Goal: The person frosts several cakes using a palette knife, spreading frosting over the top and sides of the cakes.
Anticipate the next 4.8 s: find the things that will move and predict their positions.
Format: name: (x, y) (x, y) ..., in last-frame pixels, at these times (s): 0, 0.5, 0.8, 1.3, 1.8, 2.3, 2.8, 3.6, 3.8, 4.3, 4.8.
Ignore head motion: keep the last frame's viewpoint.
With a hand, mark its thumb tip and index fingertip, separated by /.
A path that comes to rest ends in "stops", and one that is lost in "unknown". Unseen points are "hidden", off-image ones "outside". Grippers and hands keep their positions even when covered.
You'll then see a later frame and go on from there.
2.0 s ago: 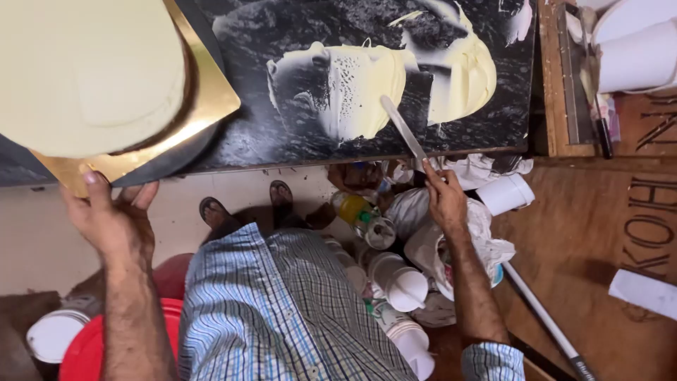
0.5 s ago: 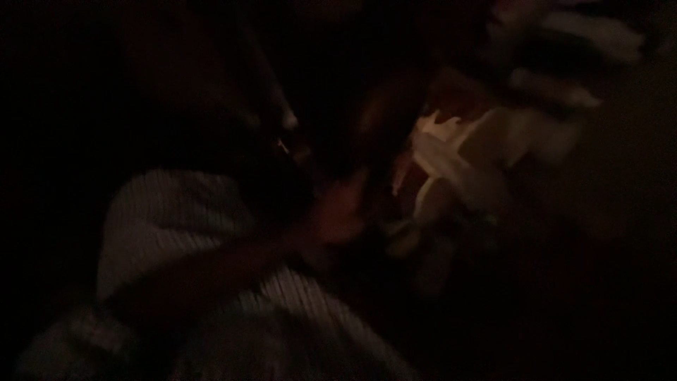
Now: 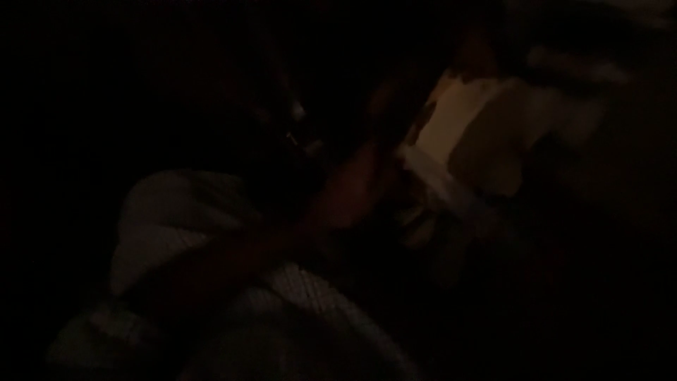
palette knife with blue handle: (465, 206) outside outside outside outside outside outside (667, 338) outside outside outside
large yellow frosted cake on gold board: (476, 132) (626, 292) (568, 226) (553, 203) (549, 208) (570, 258) (615, 303) (610, 288) (603, 305) (536, 265) (535, 221)
round black cake turntable: hidden hidden (549, 233) (539, 210) (536, 215) (545, 264) (564, 266) (567, 257) (563, 275) (513, 264) (521, 229)
left hand: (386, 173)/(373, 154) (518, 267)/(521, 242) (501, 217)/(493, 203) (486, 199)/(480, 192) (485, 200)/(483, 193) (477, 240)/(473, 225) (517, 298)/(507, 296) (522, 272)/(512, 276) (536, 252)/(524, 257) (472, 221)/(473, 203) (486, 206)/(488, 190)
right hand: (543, 295)/(550, 265) outside outside outside outside outside outside outside outside outside outside

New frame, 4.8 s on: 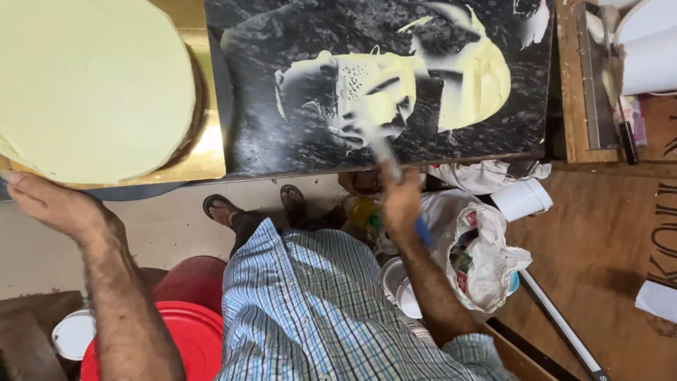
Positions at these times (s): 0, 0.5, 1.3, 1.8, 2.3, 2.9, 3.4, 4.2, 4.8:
palette knife with blue handle: (388, 161) (394, 158) (98, 81) outside (159, 153) (450, 135) (372, 160) (422, 163) (58, 93)
large yellow frosted cake on gold board: (90, 87) (92, 81) (169, 61) (158, 49) (151, 59) (130, 89) (104, 95) (148, 75) (149, 105)
round black cake turntable: (106, 101) (102, 101) (164, 95) (162, 81) (145, 87) (140, 108) (124, 102) (160, 101) (149, 118)
left hand: (13, 181)/(26, 154) (11, 157)/(21, 137) (210, 179)/(194, 145) (212, 163)/(181, 124) (179, 159)/(184, 152) (112, 193)/(110, 169) (97, 201)/(88, 177) (125, 182)/(120, 161) (166, 165)/(173, 139)
right hand: (391, 174)/(399, 158) (403, 177)/(398, 164) (77, 87)/(85, 62) outside (159, 171)/(150, 152) (445, 152)/(451, 138) (386, 179)/(379, 157) (433, 176)/(425, 149) (37, 130)/(69, 96)

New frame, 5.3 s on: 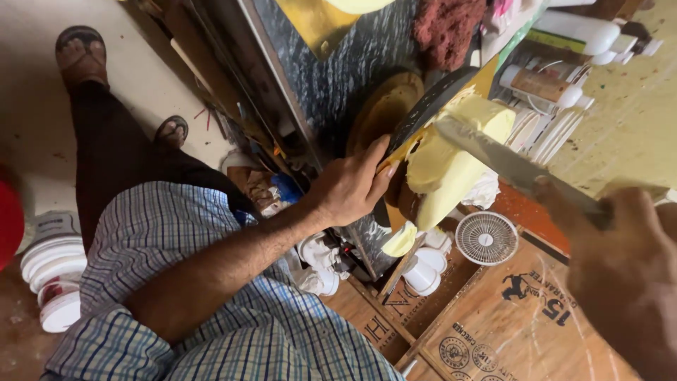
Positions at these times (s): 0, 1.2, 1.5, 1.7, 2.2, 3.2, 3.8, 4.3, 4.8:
palette knife with blue handle: (529, 178) (433, 285) (401, 247) (355, 251) (368, 240) (342, 239) (524, 258) (502, 194) (489, 224)
large yellow frosted cake on gold board: (457, 157) (430, 157) (377, 87) (375, 87) (375, 50) (394, 87) (451, 164) (457, 131) (460, 128)
round black cake turntable: (418, 132) (399, 146) (355, 101) (364, 98) (364, 66) (373, 100) (409, 140) (413, 110) (420, 108)
left hand: (386, 172)/(383, 139) (380, 95)/(379, 77) (299, 84)/(295, 56) (322, 93)/(327, 72) (316, 94)/(318, 38) (353, 72)/(354, 38) (370, 204)/(365, 160) (383, 179)/(378, 135) (389, 149)/(385, 114)
right hand: (570, 229)/(543, 191) (467, 327)/(461, 301) (383, 275)/(401, 256) (340, 278)/(351, 267) (359, 254)/(368, 245) (338, 258)/(341, 243) (536, 301)/(539, 265) (551, 219)/(514, 183) (538, 256)/(500, 222)

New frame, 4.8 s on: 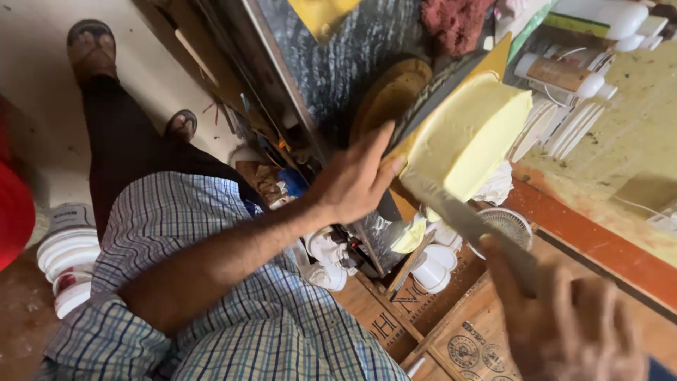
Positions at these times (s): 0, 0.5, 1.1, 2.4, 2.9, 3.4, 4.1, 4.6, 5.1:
palette knife with blue handle: (492, 241) (428, 303) (395, 249) (530, 260) (543, 198) (488, 310) (397, 284) (393, 267) (352, 244)
large yellow frosted cake on gold board: (465, 143) (451, 196) (421, 121) (484, 206) (481, 181) (494, 212) (453, 173) (445, 151) (435, 156)
round black cake turntable: (425, 122) (426, 198) (408, 135) (440, 184) (438, 162) (459, 188) (440, 181) (433, 160) (423, 166)
left hand: (394, 162)/(391, 127) (379, 170)/(371, 163) (361, 171)/(355, 151) (407, 248)/(407, 207) (407, 230)/(405, 201) (426, 213)/(424, 176) (389, 231)/(382, 204) (371, 219)/(359, 202) (369, 218)/(360, 191)
right hand: (542, 278)/(502, 240) (421, 328)/(428, 313) (387, 258)/(400, 254) (562, 310)/(543, 267) (577, 247)/(567, 214) (516, 355)/(497, 318) (380, 299)/(395, 290) (380, 274)/(390, 264) (353, 261)/(351, 249)

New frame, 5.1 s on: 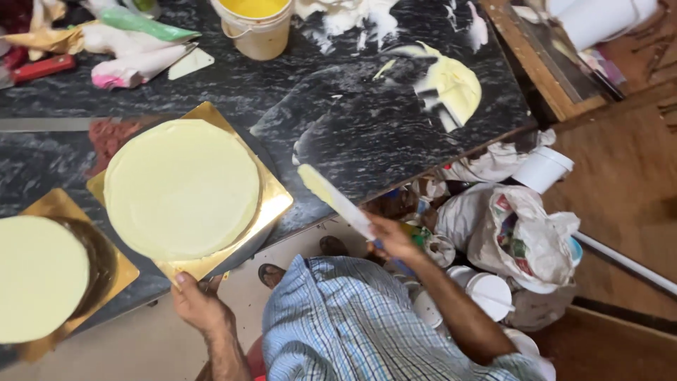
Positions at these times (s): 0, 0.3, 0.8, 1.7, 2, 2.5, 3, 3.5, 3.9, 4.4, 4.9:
palette knife with blue handle: (354, 217) (393, 168) (412, 202) (458, 145) (430, 180) (375, 65) (248, 136) (220, 113) (273, 124) (317, 155) (462, 82)
large yellow frosted cake on gold board: (182, 190) (185, 188) (173, 180) (192, 161) (204, 164) (246, 142) (240, 156) (238, 150) (243, 154) (273, 160) (242, 125)
round black cake turntable: (193, 199) (197, 197) (187, 186) (203, 169) (212, 179) (242, 168) (238, 170) (237, 165) (242, 168) (275, 177) (238, 154)
left hand: (179, 275)/(185, 261) (179, 276)/(188, 261) (179, 270)/(189, 258) (196, 245)/(206, 232) (207, 245)/(212, 231) (248, 204)/(253, 195) (246, 191)/(258, 182) (252, 189)/(260, 182) (235, 176)/(247, 172) (231, 167)/(236, 159) (264, 225)/(275, 205)
right hand: (374, 222)/(366, 217) (394, 199)/(400, 187) (426, 209)/(419, 206) (465, 163)/(466, 141) (449, 197)/(441, 177) (427, 77)/(392, 62) (246, 115)/(235, 132) (222, 100)/(217, 118) (270, 95)/(254, 115) (331, 148)/(314, 153) (513, 107)/(486, 91)

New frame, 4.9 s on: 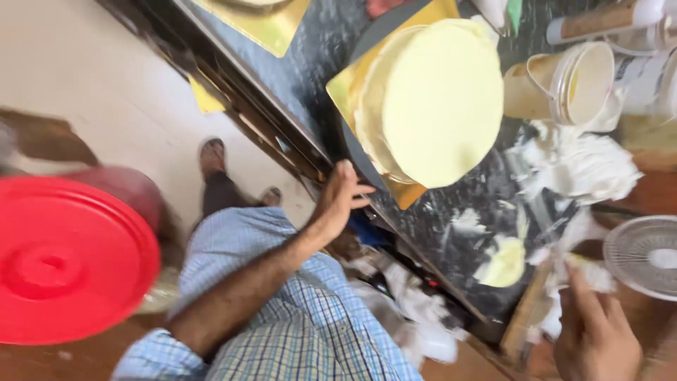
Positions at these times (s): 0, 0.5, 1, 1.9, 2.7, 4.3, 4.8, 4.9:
palette knife with blue handle: (555, 254) (443, 266) (418, 250) (418, 230) (421, 237) hidden hidden hidden
large yellow frosted cake on gold board: (432, 104) (394, 105) (394, 103) (388, 105) (401, 116) outside outside outside
round black cake turntable: (402, 111) (376, 116) (373, 115) (369, 114) (382, 123) (409, 139) stops
left hand: (353, 164)/(363, 162) (309, 100)/(314, 100) (347, 214)/(346, 197) (334, 235)/(341, 184) (338, 238)/(353, 197) outside outside outside
right hand: (561, 301)/(565, 275) (430, 300)/(447, 277) (416, 266)/(432, 242) (401, 265)/(433, 241) (394, 273)/(436, 244) unknown

